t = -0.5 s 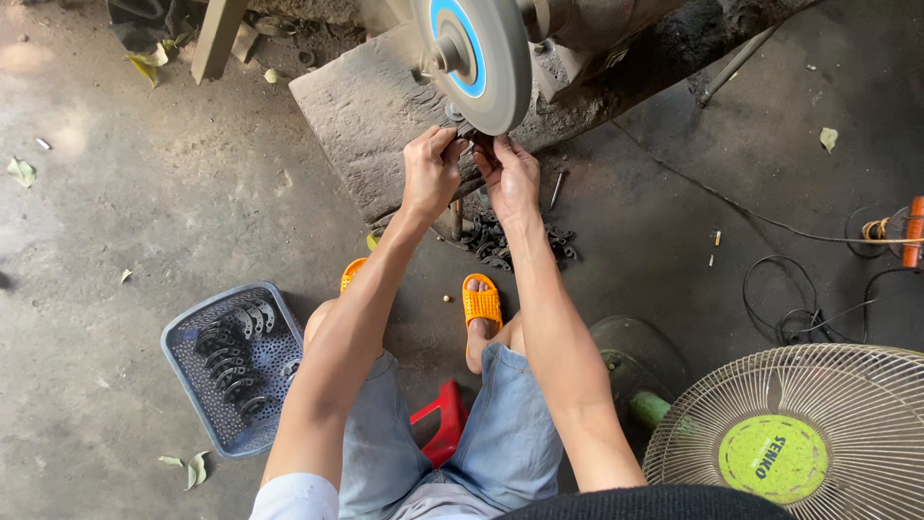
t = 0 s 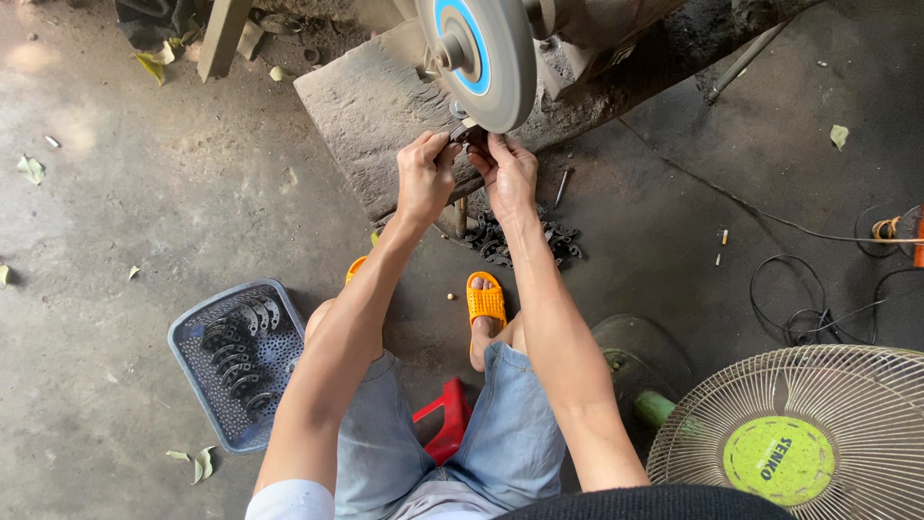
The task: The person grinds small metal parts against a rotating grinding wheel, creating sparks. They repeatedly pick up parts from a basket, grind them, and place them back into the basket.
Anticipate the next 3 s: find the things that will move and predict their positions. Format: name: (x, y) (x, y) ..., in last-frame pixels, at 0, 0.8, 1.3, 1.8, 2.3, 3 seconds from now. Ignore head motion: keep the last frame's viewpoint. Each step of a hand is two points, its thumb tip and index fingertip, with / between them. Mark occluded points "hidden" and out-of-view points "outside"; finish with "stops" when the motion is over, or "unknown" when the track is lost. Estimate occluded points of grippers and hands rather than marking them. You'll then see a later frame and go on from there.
curved dark metal brake shoe: (469, 134) (468, 137) (464, 135) (467, 138) (463, 134) (449, 139)
left hand: (456, 144)/(448, 161) (460, 150)/(452, 166) (456, 152)/(456, 165) (451, 165)/(451, 164) (451, 157)/(454, 162) (427, 168)/(430, 165)
right hand: (494, 127)/(485, 130) (496, 128)/(487, 132) (493, 127)/(484, 130) (487, 138)/(481, 139) (487, 132)/(478, 135) (466, 138)/(460, 140)

